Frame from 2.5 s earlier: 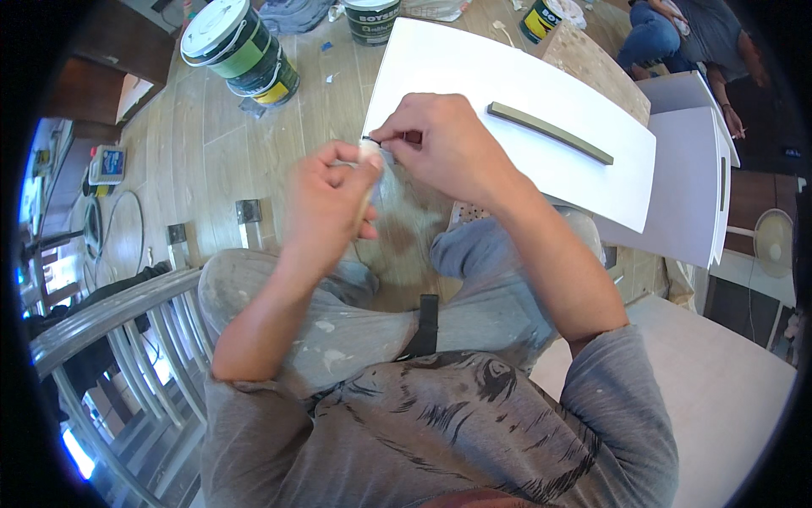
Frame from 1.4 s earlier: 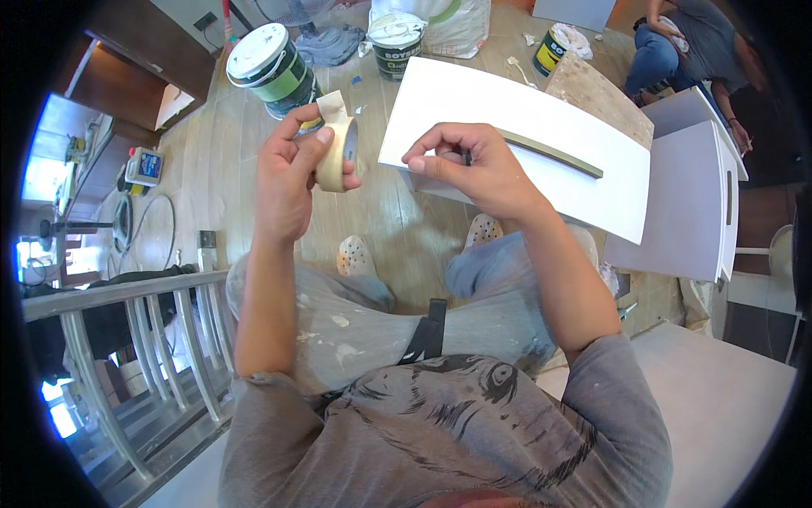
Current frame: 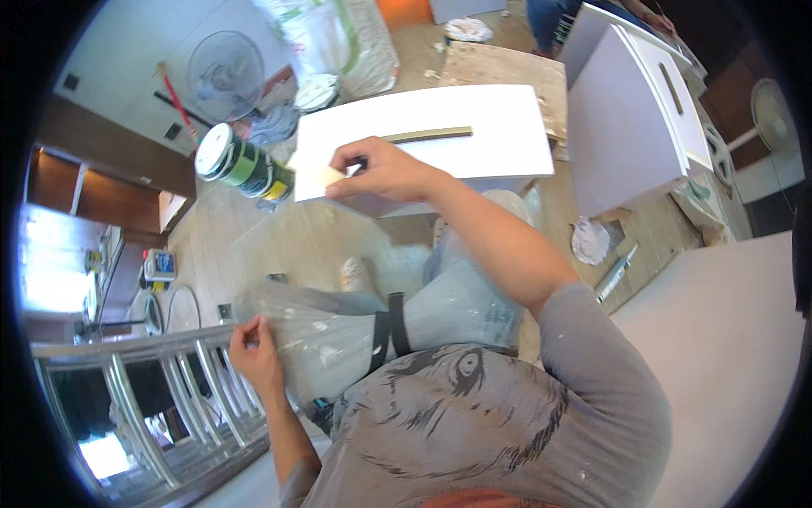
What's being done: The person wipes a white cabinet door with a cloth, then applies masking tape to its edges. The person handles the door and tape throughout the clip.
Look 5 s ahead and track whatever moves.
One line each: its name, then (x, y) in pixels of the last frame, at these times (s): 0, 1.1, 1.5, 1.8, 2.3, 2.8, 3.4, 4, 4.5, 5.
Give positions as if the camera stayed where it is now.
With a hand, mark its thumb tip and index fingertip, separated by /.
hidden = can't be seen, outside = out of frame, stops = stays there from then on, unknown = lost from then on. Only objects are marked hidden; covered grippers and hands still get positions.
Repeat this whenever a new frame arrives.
roll of cream masking tape: (326, 179) (544, 172) (554, 193) (557, 190) stops
small black cutter blade: (359, 164) (566, 191) (569, 210) (571, 208) (570, 202) stops
left hand: (260, 323)/(256, 323) (524, 96)/(512, 94) (523, 86)/(514, 85) (519, 86)/(511, 81) (515, 84)/(505, 80) stops
right hand: (325, 197)/(333, 188) (538, 171)/(534, 177) (552, 192)/(555, 196) (554, 188)/(559, 181) stops

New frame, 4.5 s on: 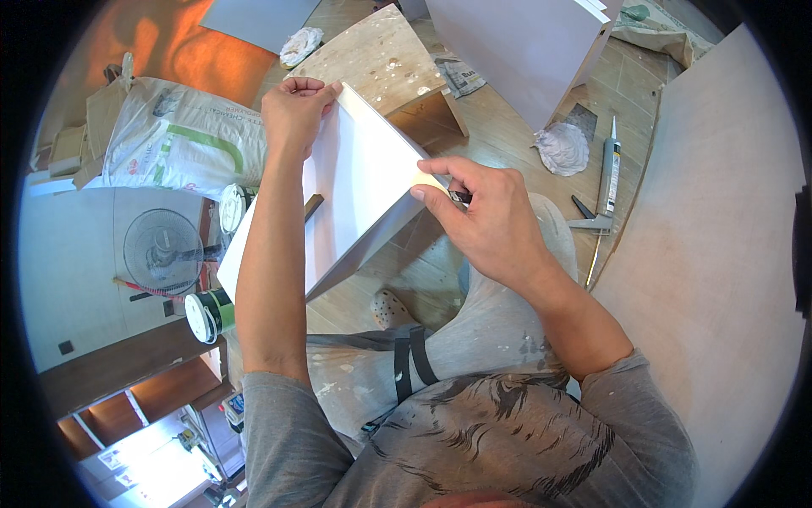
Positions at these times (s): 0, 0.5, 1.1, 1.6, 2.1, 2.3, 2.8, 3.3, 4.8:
roll of cream masking tape: (435, 188) (436, 187) (443, 197) (446, 197) stops
left hand: (339, 86)/(323, 90) (341, 86)/(323, 90) (340, 82)/(323, 87) (336, 81)/(321, 85) (337, 83)/(322, 89) (335, 84)/(321, 88) (336, 85)/(321, 90) (339, 83)/(323, 86) (376, 163)/(384, 125)
right hand: (421, 190)/(426, 165) (428, 192)/(433, 170) (435, 204)/(437, 186) (440, 200)/(442, 186) stops

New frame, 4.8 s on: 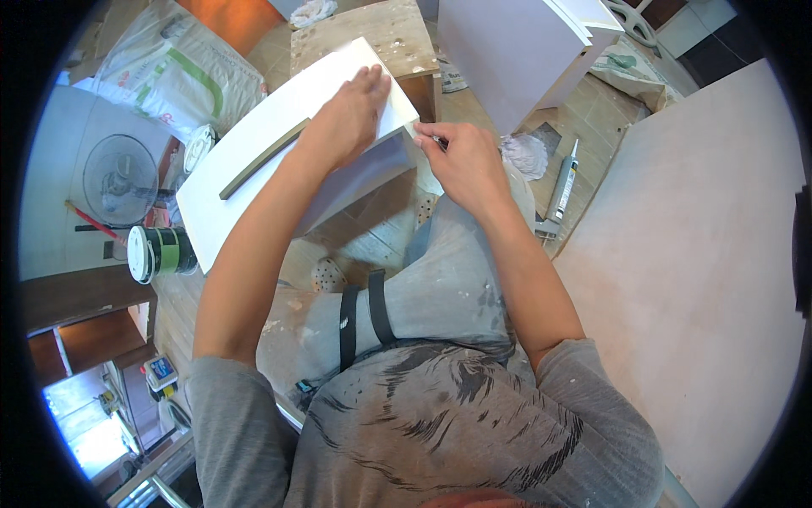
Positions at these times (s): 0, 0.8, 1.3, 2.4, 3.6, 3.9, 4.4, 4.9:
roll of cream masking tape: (429, 144) (435, 167) (436, 167) (435, 169) (434, 163) (433, 160) (438, 163) (444, 156)
small black cutter blade: (440, 141) (449, 132) (447, 132) (445, 139) (447, 135) (447, 131) (457, 132) (468, 103)
left hand: (367, 107)/(384, 78) (379, 135)/(406, 101) (377, 134)/(412, 105) (367, 61)/(348, 37) (393, 130)/(407, 101) (383, 90)/(378, 60) (410, 137)/(414, 141) (430, 114)/(441, 122)
right hand: (424, 142)/(424, 133) (420, 137)/(428, 138) (421, 138)/(430, 140) (422, 145)/(432, 146) (424, 139)/(434, 141) (424, 135)/(431, 138) (434, 142)/(441, 137) (459, 109)/(460, 100)

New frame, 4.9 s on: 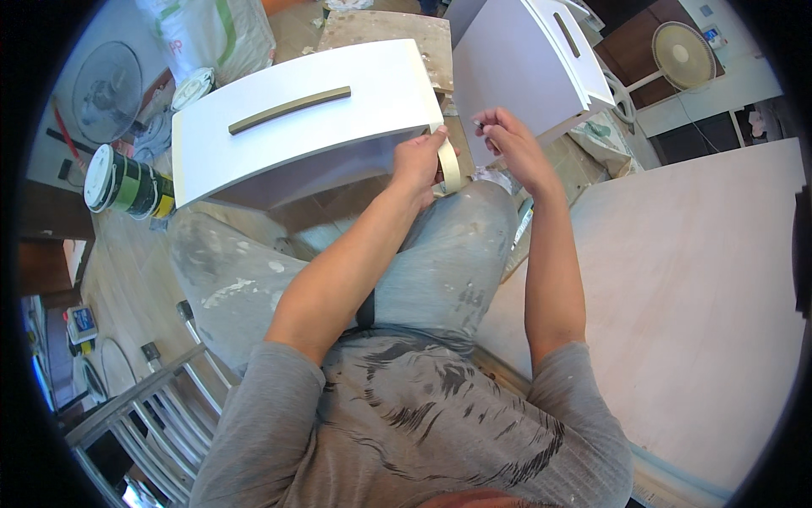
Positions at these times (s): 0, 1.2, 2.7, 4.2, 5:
roll of cream masking tape: (445, 168) (456, 165) (383, 224) (319, 236) (295, 183)
small black cutter blade: (483, 130) (435, 120) (466, 104) (348, 167) (357, 176)
left hand: (446, 128)/(451, 138) (451, 129)/(456, 138) (392, 200)/(397, 196) (320, 233)/(327, 212) (268, 203)/(256, 160)
right hand: (476, 131)/(476, 125) (449, 117)/(435, 113) (470, 106)/(466, 96) (310, 200)/(308, 190) (311, 209)/(302, 173)

